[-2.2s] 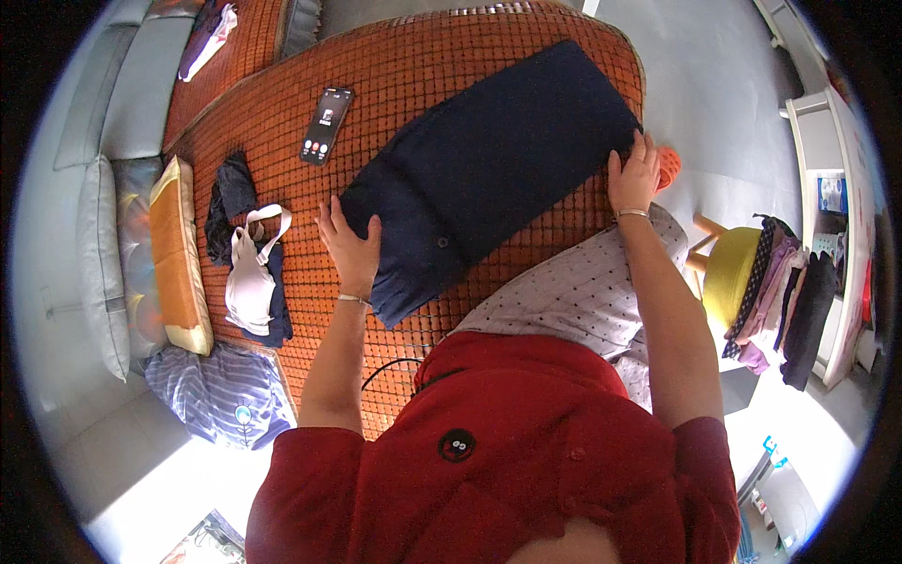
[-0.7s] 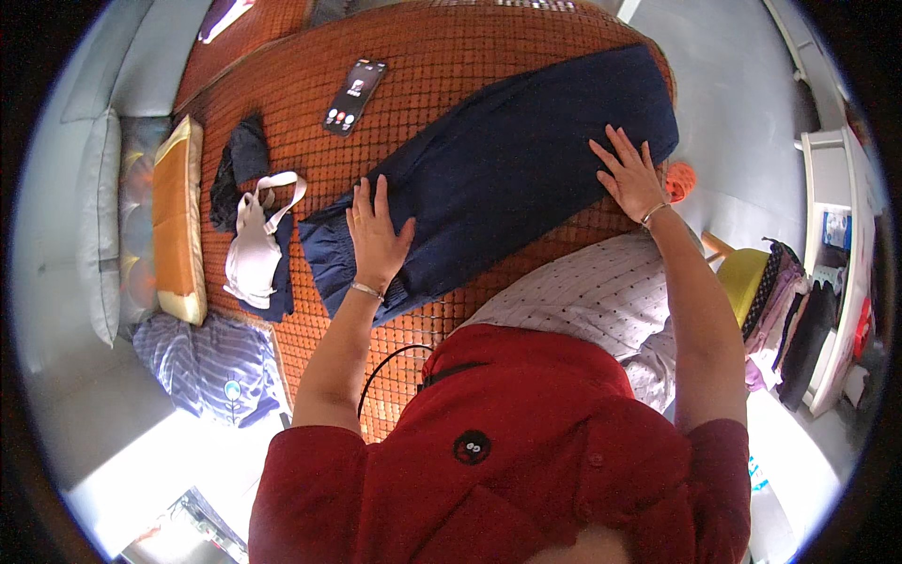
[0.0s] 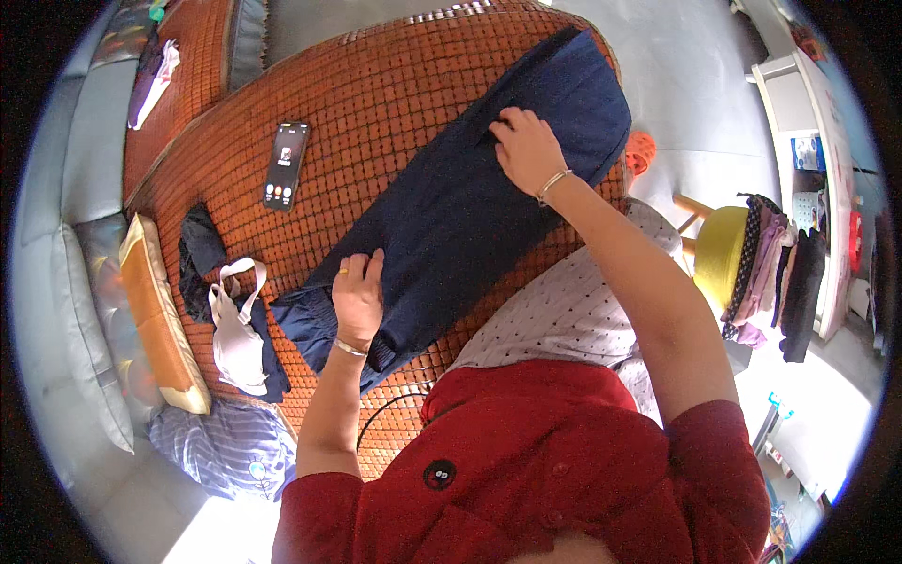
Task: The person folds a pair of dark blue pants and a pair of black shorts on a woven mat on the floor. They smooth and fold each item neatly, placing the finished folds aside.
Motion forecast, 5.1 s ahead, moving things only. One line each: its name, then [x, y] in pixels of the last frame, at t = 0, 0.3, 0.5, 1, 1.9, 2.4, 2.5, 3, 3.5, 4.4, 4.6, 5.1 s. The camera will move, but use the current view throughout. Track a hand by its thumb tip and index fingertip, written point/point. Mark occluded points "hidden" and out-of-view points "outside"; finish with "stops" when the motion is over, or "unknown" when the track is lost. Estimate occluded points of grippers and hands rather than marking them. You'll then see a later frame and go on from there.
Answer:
dark blue pants: [454, 214] [462, 210] [473, 204] [467, 186] [458, 214] [443, 217] [439, 224] [451, 220] [468, 207] [482, 173] [486, 172] [495, 171]
left hand: [372, 270]/[378, 248] [384, 269]/[387, 243] [390, 269]/[391, 242] [406, 247]/[406, 215] [390, 284]/[325, 259] [290, 331]/[280, 306] [277, 345]/[272, 327] [308, 322]/[284, 305] [414, 307]/[394, 274] [482, 143]/[467, 109] [495, 124]/[478, 91] [525, 100]/[515, 66]
right hand: [496, 144]/[491, 127] [500, 90]/[514, 96] [520, 76]/[527, 70] [528, 58]/[531, 46] [451, 193]/[431, 158] [488, 223]/[472, 191] [493, 216]/[479, 184] [499, 214]/[486, 180] [557, 156]/[581, 130] [527, 167]/[529, 134] stops

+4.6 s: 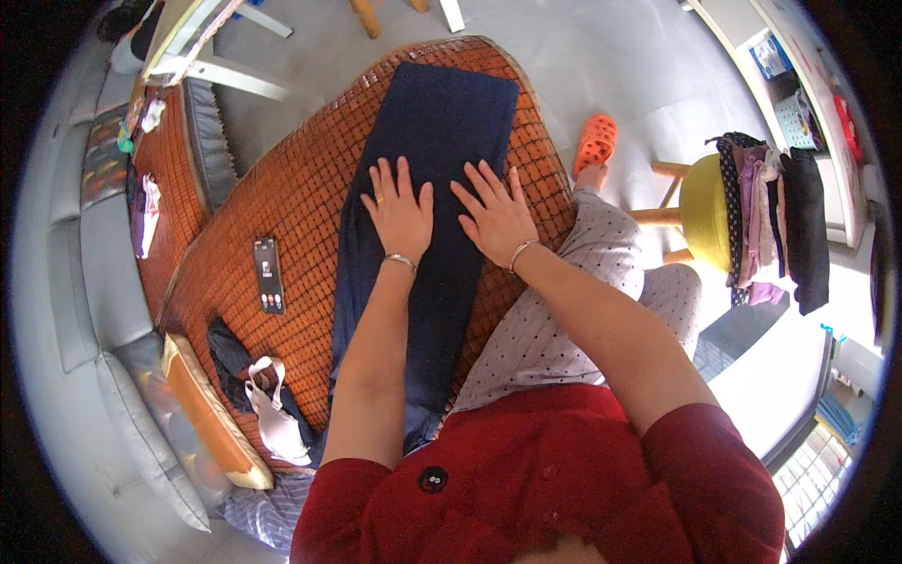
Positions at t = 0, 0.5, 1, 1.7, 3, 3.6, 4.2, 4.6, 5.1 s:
dark blue pants: [430, 233] [437, 230] [391, 245] [385, 284] [407, 284] [407, 297] [414, 307] [411, 302] [415, 315]
left hand: [424, 184]/[398, 159] [443, 149]/[423, 120] [451, 287]/[436, 252] [445, 341]/[421, 314] [456, 355]/[434, 326] [446, 344]/[425, 317] [331, 418]/[305, 420] [374, 454]/[368, 453] [368, 472]/[357, 473]
right hand: [463, 215]/[455, 183] [463, 218]/[456, 187] [467, 206]/[462, 171] [532, 177]/[550, 149] [444, 272]/[417, 250] [441, 261]/[416, 237] [465, 261]/[441, 235] stops

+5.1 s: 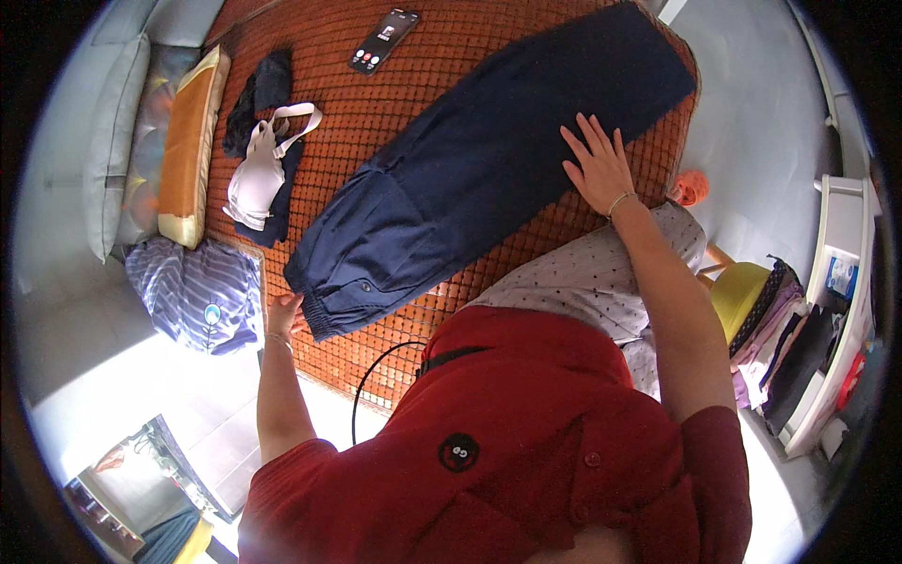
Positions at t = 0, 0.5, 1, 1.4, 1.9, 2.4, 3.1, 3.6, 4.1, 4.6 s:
dark blue pants: [479, 169] [488, 158] [480, 170] [476, 183] [487, 162] [477, 167] [482, 172] [508, 153] [513, 155] [517, 158]
left hand: [299, 288]/[287, 284] [394, 169]/[395, 141] [434, 204]/[425, 175] [446, 212]/[431, 175] [428, 211]/[415, 175] [302, 291]/[304, 304] [315, 265]/[318, 252] [419, 220]/[408, 220] [445, 220]/[424, 187] [390, 224]/[359, 195]

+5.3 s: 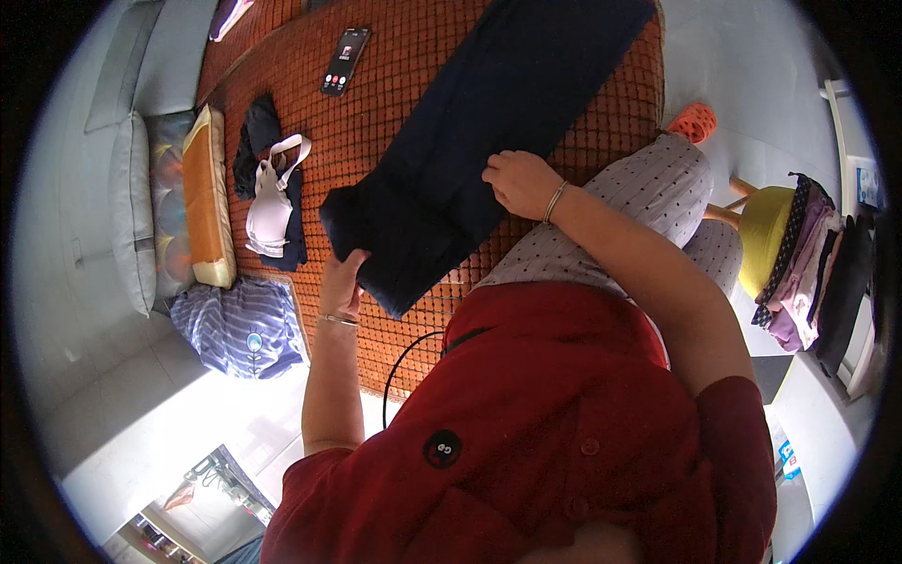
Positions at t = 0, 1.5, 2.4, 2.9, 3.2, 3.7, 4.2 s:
dark blue pants: [472, 148] [518, 110] [519, 105] [492, 115] [495, 113] [497, 123] [484, 125]
left hand: [367, 249]/[365, 236] [436, 88]/[424, 100] [480, 125]/[472, 93] [427, 178]/[419, 144] [457, 101]/[437, 71] [474, 102]/[462, 75] [460, 239]/[439, 194]
right hand: [498, 189]/[490, 180] [516, 158]/[531, 140] [515, 160]/[537, 157] [514, 166]/[519, 167] [530, 138]/[520, 121] [566, 101]/[555, 74] [522, 180]/[497, 158]

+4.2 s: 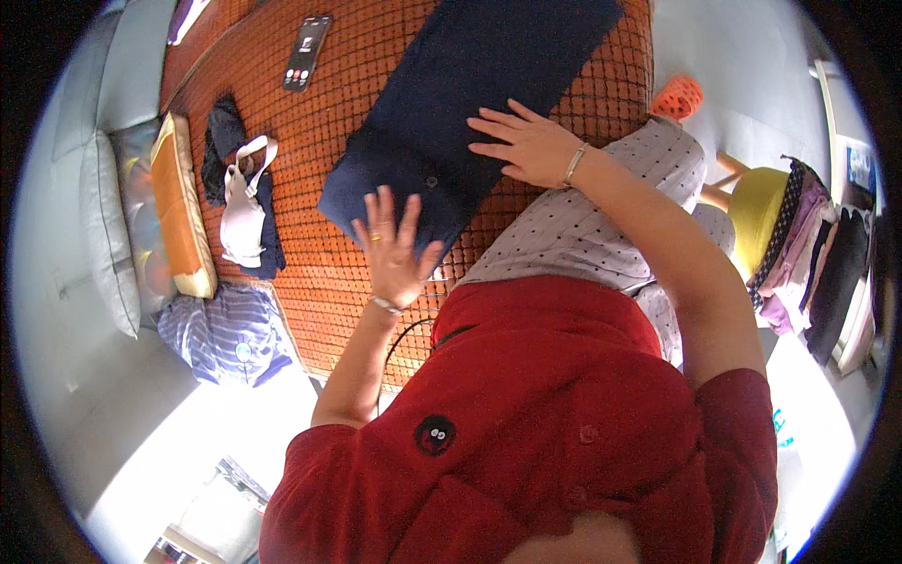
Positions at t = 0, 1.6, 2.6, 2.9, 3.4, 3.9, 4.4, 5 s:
dark blue pants: [458, 113] [487, 71] [483, 64] [458, 71] [456, 89] [463, 82] [472, 74] [470, 87]
left hand: [440, 237]/[414, 192] [405, 72]/[381, 65] [461, 83]/[452, 52] [422, 103]/[429, 78] [392, 158]/[421, 110] [400, 142]/[405, 127] [406, 93]/[391, 99] [449, 55]/[429, 31]
right hand: [501, 169]/[473, 148] [506, 115]/[530, 118] [479, 183]/[475, 127] [513, 159]/[500, 131] [563, 147]/[515, 124] [549, 57]/[533, 49] [528, 56]/[555, 38] [469, 63]/[473, 27]

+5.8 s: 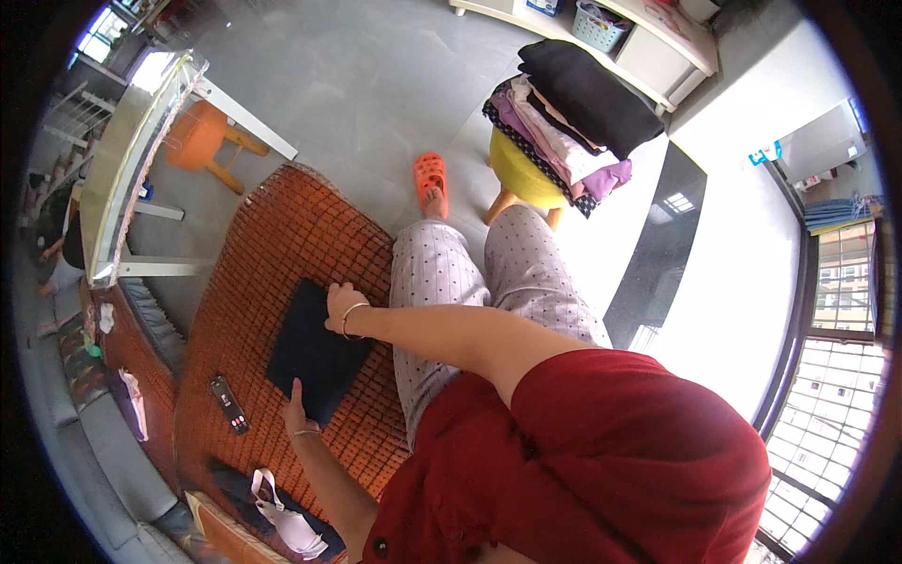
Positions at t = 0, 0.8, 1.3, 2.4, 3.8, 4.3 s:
dark blue pants: [318, 352] [311, 323] [267, 262] [269, 269] stops
black shorts: [245, 505] [245, 505] [245, 505] [245, 505] [207, 510] [297, 369]
pale pink bra: [293, 527] [293, 527] [293, 527] [290, 534] [307, 546] [307, 546]
left hand: [294, 377]/[304, 390] [274, 352]/[273, 349] [246, 287]/[223, 291] [310, 504]/[273, 511] [207, 531]/[196, 533] [298, 395]/[294, 386]
right hand: [327, 324]/[338, 295] [322, 291]/[332, 269] [289, 211]/[284, 186] [375, 214]/[364, 195] [373, 217]/[350, 203] [347, 301]/[336, 284]

